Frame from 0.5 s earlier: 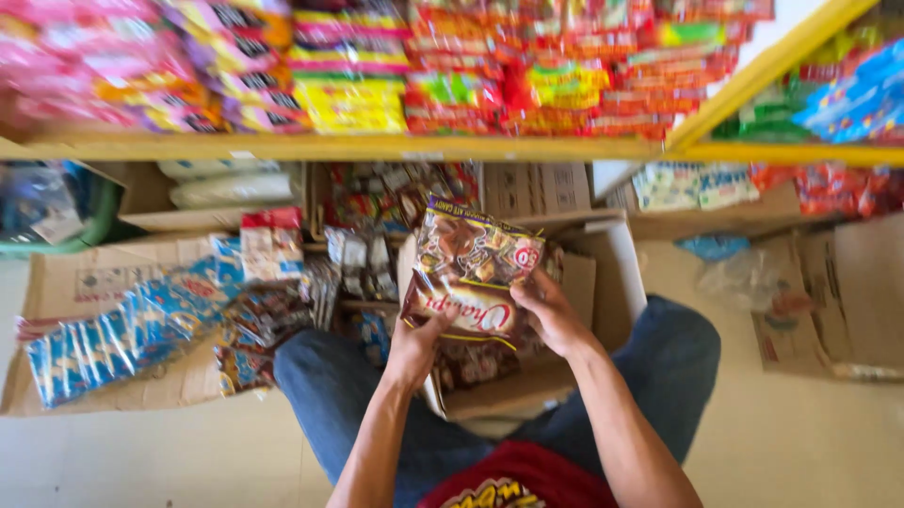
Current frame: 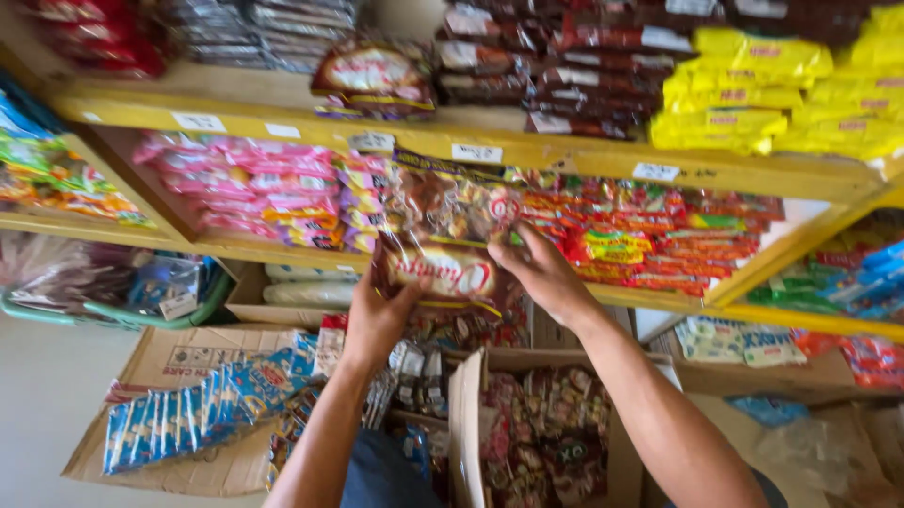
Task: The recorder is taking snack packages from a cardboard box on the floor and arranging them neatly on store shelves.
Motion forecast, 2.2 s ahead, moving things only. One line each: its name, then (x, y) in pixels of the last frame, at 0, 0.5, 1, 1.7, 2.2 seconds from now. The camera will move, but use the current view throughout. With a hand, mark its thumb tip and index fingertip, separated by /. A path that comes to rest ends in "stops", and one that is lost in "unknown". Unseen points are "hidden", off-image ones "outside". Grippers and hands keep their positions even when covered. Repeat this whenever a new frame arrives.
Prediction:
brown Champi candy bag: (445, 237) (357, 54) (368, 77) (380, 71) (378, 73)
left hand: (427, 281)/(417, 256) (328, 81)/(281, 32) (343, 91)/(322, 59) (320, 64)/(344, 88) (330, 68)/(322, 80)
right hand: (497, 249)/(495, 228) (396, 70)/(426, 31) (368, 49)/(367, 23) (355, 38)/(369, 23) (365, 39)/(380, 40)

